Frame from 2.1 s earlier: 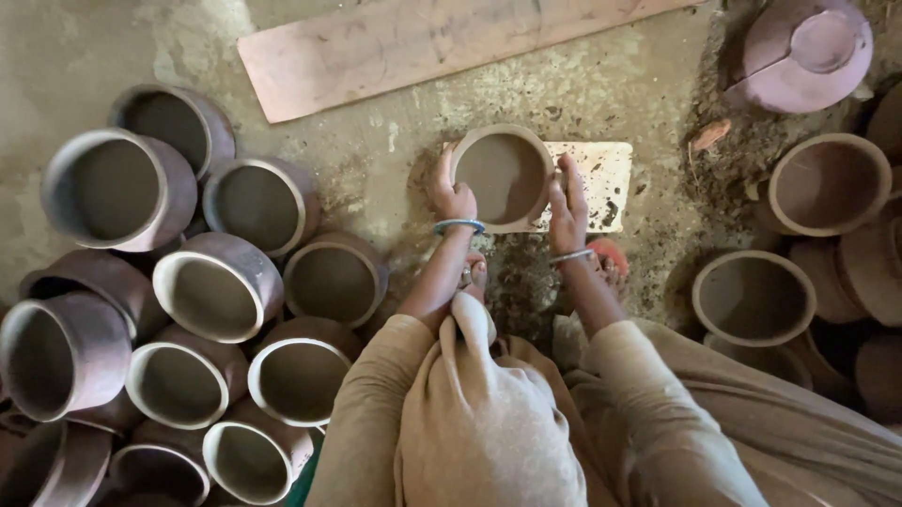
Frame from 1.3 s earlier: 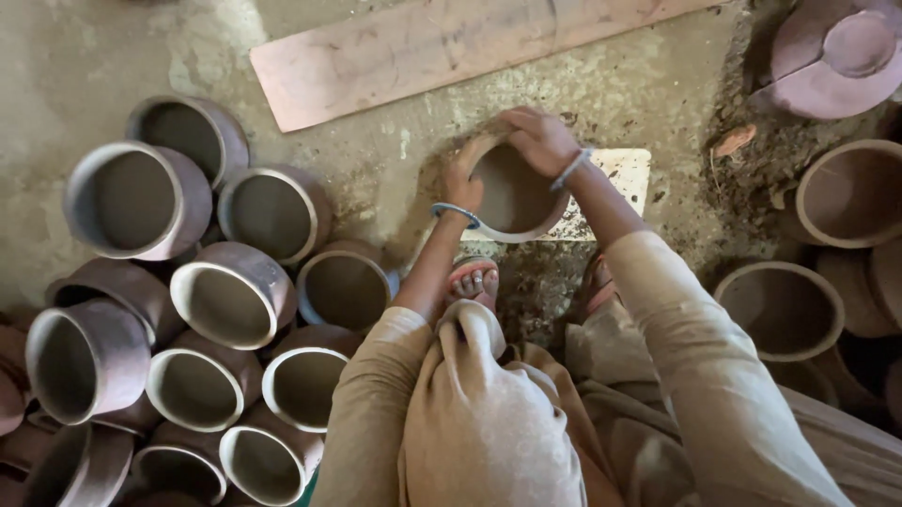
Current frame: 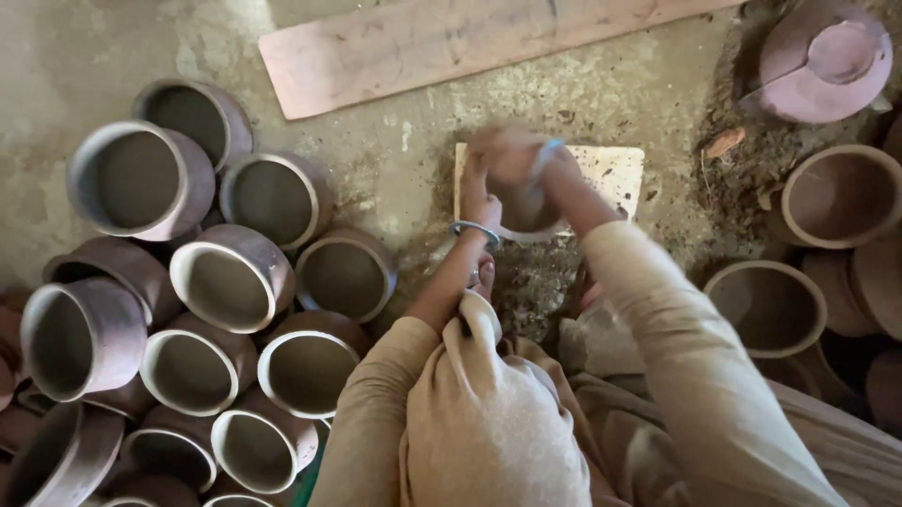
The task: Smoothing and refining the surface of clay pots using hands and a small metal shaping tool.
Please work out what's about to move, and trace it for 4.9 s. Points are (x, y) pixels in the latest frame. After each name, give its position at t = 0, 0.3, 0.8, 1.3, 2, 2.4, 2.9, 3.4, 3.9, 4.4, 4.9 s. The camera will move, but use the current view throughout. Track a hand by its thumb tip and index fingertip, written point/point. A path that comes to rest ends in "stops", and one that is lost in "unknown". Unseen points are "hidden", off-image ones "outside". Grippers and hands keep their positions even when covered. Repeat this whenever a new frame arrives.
shallow unfired clay pot: (526, 190) (539, 191) (526, 179) (506, 154) (494, 172) (499, 173) (507, 169) (501, 151) (499, 163) (503, 166) (507, 176)
small metal ring scraper: hidden (522, 101) (564, 136) hidden hidden hidden (557, 155) (588, 190) (556, 176) (549, 203) (555, 207)
left hand: (487, 197)/(483, 158) (515, 222)/(485, 163) (503, 229)/(499, 218) (510, 206)/(508, 200) (487, 224)/(486, 220) (480, 223)/(489, 221) (498, 220)/(499, 215) (494, 208)/(502, 193) (498, 215)/(495, 217) (516, 210)/(517, 210) (519, 209)/(518, 192)
right hand: (499, 155)/(487, 147) (516, 114)/(497, 113) (556, 156)/(544, 121) (545, 217)/(561, 193) (525, 126)/(516, 108) (450, 164)/(445, 160) (549, 166)/(542, 134) (561, 188)/(585, 162) (542, 185)/(555, 149) (539, 214)/(560, 185) (559, 207)/(589, 175)

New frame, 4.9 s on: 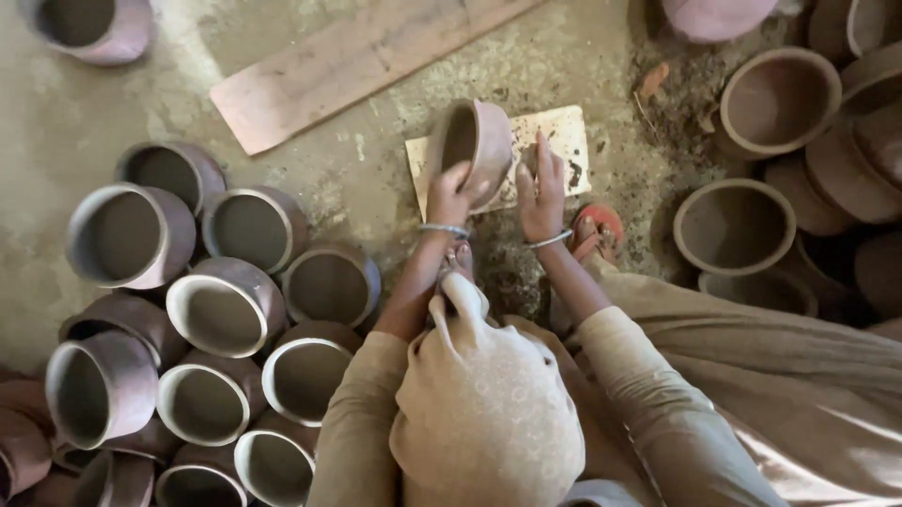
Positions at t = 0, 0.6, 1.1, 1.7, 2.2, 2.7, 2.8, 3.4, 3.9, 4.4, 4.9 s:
shallow unfired clay pot: (469, 155) (469, 171) (509, 176) (496, 156) (481, 160) (480, 152) (484, 156) (461, 157) (459, 158) (444, 149) (449, 138)
small metal ring scraper: (521, 175) (528, 176) (522, 163) (512, 143) (489, 145) (517, 160) (542, 182) (478, 144) (480, 147) (478, 150) (451, 147)
left hand: (487, 184)/(483, 168) (464, 148)/(470, 147) (499, 168)/(509, 170) (512, 177)/(505, 143) (507, 189)/(483, 111) (511, 188)/(487, 139) (508, 192)/(485, 142) (446, 132)/(449, 145) (446, 130)/(443, 148) (426, 116)/(429, 133) (413, 112)/(423, 111)
right hand: (522, 171)/(543, 135) (521, 168)/(529, 145) (573, 118)/(542, 105) (502, 159)/(511, 113) (482, 164)/(485, 119) (516, 179)/(515, 138) (537, 195)/(539, 159) (474, 160)/(474, 120) (471, 162)/(477, 123) (473, 169)/(475, 139) (451, 169)/(443, 133)

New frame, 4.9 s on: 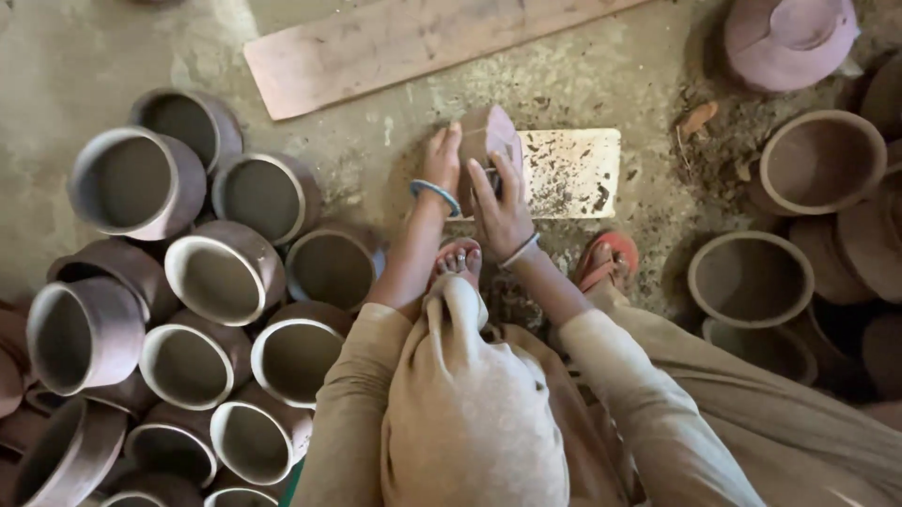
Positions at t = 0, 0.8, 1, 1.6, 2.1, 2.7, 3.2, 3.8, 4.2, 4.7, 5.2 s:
shallow unfired clay pot: (485, 158) (509, 182) (510, 160) (515, 163) (525, 149) (521, 183) (511, 174) (516, 190) (505, 164) (515, 184) (511, 165)
left hand: (453, 128)/(463, 126) (498, 156)/(495, 162) (489, 127)/(495, 135) (498, 140)/(497, 138) (513, 110)/(510, 116) (508, 169)/(508, 164) (495, 138)/(503, 139) (500, 168)/(504, 172) (477, 131)/(486, 133) (502, 157)/(501, 158) (498, 131)/(503, 138)
right hand: (487, 199)/(487, 164) (506, 127)/(503, 116) (510, 171)/(514, 142) (514, 122)/(519, 97) (523, 182)/(525, 142) (535, 136)/(535, 120) (513, 204)/(532, 168) (529, 135)/(537, 109) (496, 221)/(518, 183) (525, 132)/(539, 108) (512, 214)/(536, 175)

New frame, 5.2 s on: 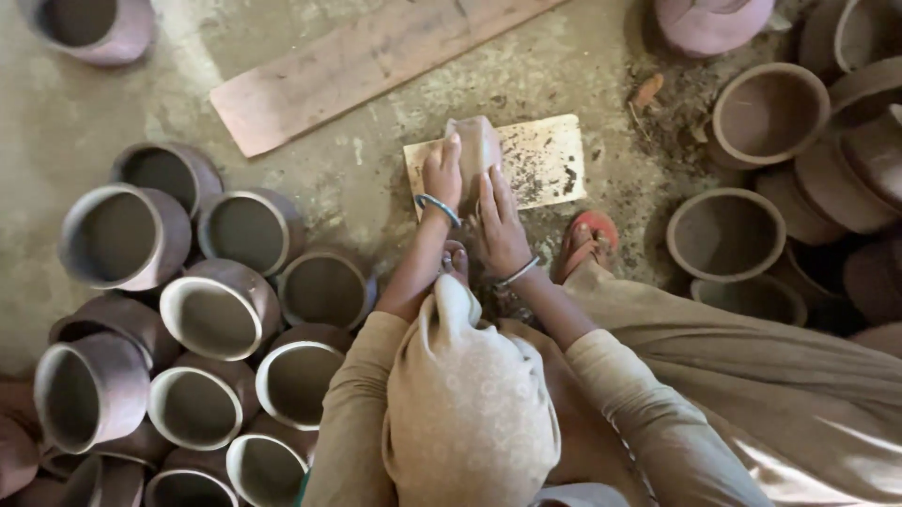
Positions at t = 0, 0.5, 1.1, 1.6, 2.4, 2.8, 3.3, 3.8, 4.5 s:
shallow unfired clay pot: (472, 169) (473, 164) (473, 166) (474, 161) (460, 169) (453, 182) (450, 179) (442, 191) (448, 191)
small metal ring scraper: hidden (469, 162) (463, 157) (474, 196) (487, 163) (470, 168) (449, 175) (426, 182) (439, 186)
left hand: (456, 138)/(462, 145) (437, 145)/(460, 134) (438, 149)/(458, 135) (441, 145)/(457, 137) (434, 146)/(436, 136) (425, 151)/(430, 145) (404, 146)/(415, 160) (418, 145)/(423, 153) (425, 145)/(428, 153)
right hand: (479, 215)/(495, 174) (472, 181)/(472, 132) (459, 178)/(458, 128) (474, 204)/(471, 166) (488, 192)/(501, 162) (448, 166)/(455, 125) (470, 226)/(461, 187) (426, 202)/(418, 154) (442, 205)/(424, 164)

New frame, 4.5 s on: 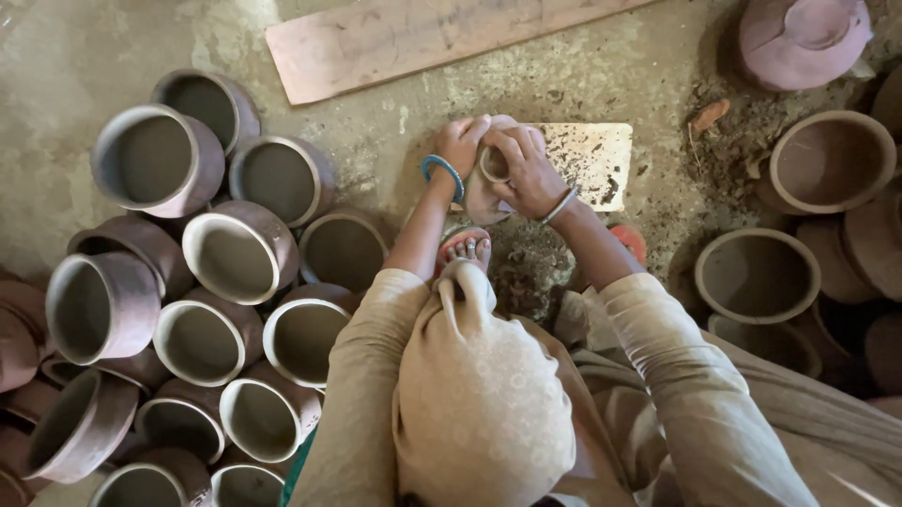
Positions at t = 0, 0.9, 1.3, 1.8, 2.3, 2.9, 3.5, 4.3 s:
small metal ring scraper: (498, 162) (518, 172) (542, 177) (527, 184) (510, 184) (498, 172) (495, 169) (526, 151)
left hand: (486, 119)/(485, 128) (488, 122)/(487, 126) (486, 122)/(486, 128) (474, 122)/(478, 137) (467, 131)/(471, 140) (470, 134)/(471, 148) (475, 130)/(479, 136) (493, 145)/(495, 158)
right hand: (495, 183)/(489, 137) (515, 193)/(513, 148) (541, 178)/(558, 152) (512, 191)/(536, 152) (493, 193)/(505, 163) (483, 183)/(494, 151) (483, 175)/(498, 146) (515, 152)/(533, 132)

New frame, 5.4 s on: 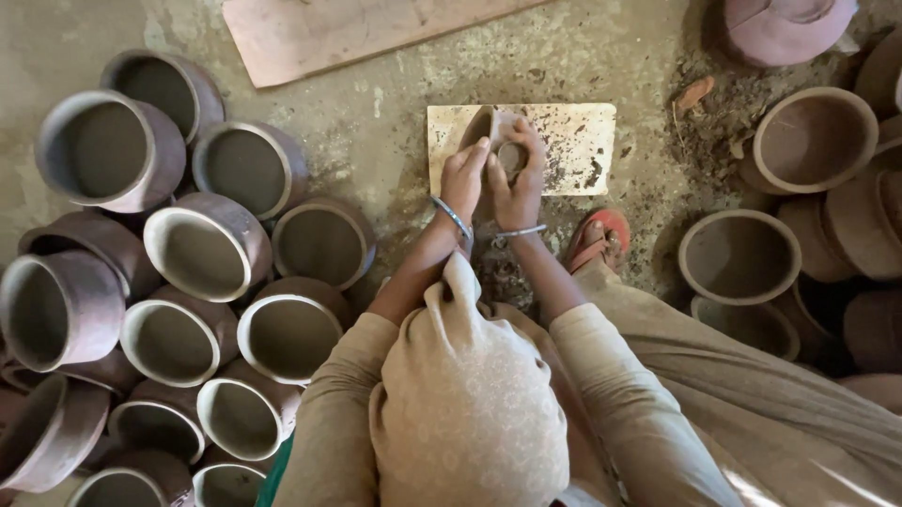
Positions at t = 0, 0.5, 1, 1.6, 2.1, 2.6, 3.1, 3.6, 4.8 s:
shallow unfired clay pot: (493, 158) (491, 162) (488, 161) (487, 161) (485, 174) (485, 162) (493, 161) (501, 154) (512, 151)
small metal ring scraper: (510, 158) (541, 167) (504, 168) (485, 153) (526, 176) (500, 188) (496, 177) (512, 137) hidden
left hand: (485, 145)/(499, 146) (494, 156)/(495, 163) (470, 153)/(481, 151) (469, 143)/(484, 144) (490, 152)/(496, 153) (463, 134)/(477, 136) (476, 137)/(483, 137) (495, 139)/(502, 142) (509, 132)/(512, 136)
right hand: (494, 155)/(516, 133) (524, 177)/(546, 143) (493, 179)/(512, 132) (480, 172)/(482, 123) (509, 190)/(531, 154) (486, 195)/(510, 160) (485, 179)/(502, 144) (512, 145)/(524, 111) (523, 130)/(543, 103)

